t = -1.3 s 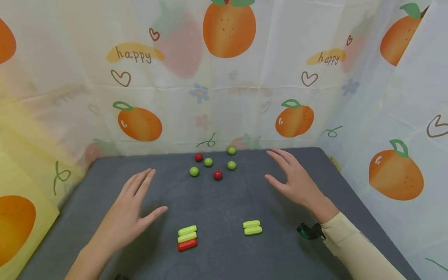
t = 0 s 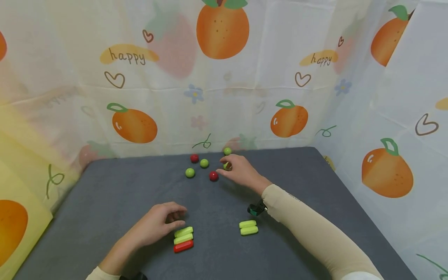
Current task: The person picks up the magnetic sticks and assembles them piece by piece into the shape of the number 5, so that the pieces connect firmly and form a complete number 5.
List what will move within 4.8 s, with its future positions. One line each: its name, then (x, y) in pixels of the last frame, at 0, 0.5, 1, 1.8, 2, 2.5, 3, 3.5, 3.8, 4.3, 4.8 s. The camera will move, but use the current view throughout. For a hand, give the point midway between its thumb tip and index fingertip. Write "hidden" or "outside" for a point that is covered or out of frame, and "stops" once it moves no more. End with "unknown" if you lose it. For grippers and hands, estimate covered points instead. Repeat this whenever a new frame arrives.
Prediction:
red magnetic ball: (214, 177) (213, 176) (218, 175) (226, 182) stops
lime green magnetic stick: (183, 232) (183, 232) (184, 231) (184, 231) (184, 229) (191, 205) (202, 186) (207, 183) (209, 183) (214, 183) (215, 183)
left hand: (184, 218) (184, 227) (183, 230) (181, 231) (180, 229) (187, 206) (199, 188) (204, 184) (207, 183) (211, 184) (213, 183)
right hand: (214, 167) (208, 173) (212, 174) (221, 182) stops

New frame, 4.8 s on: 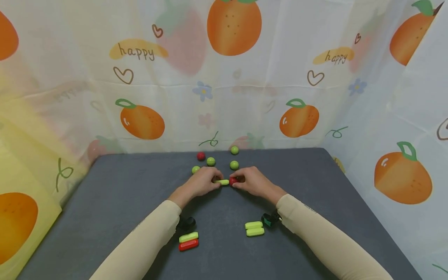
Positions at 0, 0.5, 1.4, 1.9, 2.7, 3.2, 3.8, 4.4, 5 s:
green magnetic ball: (195, 170) (196, 170) (197, 171) (199, 172) (204, 180) (208, 183) stops
left hand: (219, 182) (204, 169) (194, 170) (196, 172) (202, 179) (206, 183) stops

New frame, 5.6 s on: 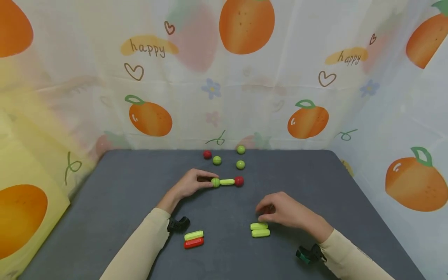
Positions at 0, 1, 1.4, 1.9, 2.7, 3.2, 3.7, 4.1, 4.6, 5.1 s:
lime green magnetic stick: (259, 226) (260, 218) (254, 213) (236, 196) (218, 192) stops
right hand: (253, 215) (252, 217) (248, 212) (230, 197) (213, 191) (211, 192) (211, 191) (211, 191) (227, 167) (237, 157)

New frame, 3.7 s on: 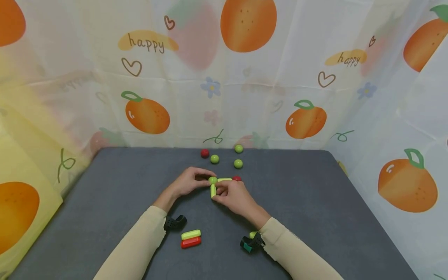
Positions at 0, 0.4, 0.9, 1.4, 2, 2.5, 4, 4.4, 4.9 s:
green magnetic ball: (238, 163) (238, 163) (238, 163) (238, 163) (238, 163) (240, 163) (235, 180) (229, 187) (222, 199)
right hand: (209, 191) (209, 191) (226, 166) (235, 156) (232, 163) (234, 162) (229, 180) (223, 187) (216, 198)

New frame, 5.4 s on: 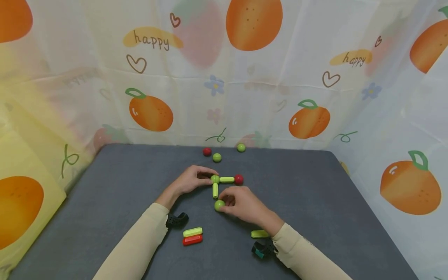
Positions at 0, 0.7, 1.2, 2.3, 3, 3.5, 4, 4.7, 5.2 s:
lime green magnetic stick: (260, 233) (260, 233) (260, 233) (260, 233) (260, 233) (260, 234) (256, 221) (242, 200) (234, 198)
left hand: (212, 178) (212, 179) (212, 179) (207, 178) (211, 202) stops
right hand: (214, 205) (210, 203) (209, 203) (229, 194) (250, 228) (250, 235) (247, 222) (234, 200) (226, 199)

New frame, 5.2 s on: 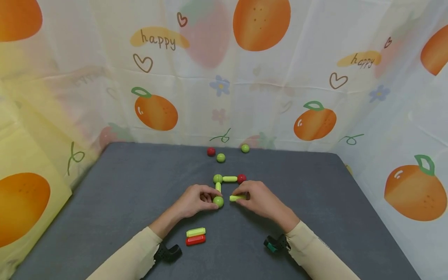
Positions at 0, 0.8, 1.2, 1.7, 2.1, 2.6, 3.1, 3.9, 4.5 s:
left hand: (216, 201) (216, 200) (216, 201) (216, 201) (218, 195) (217, 187) (219, 202) stops

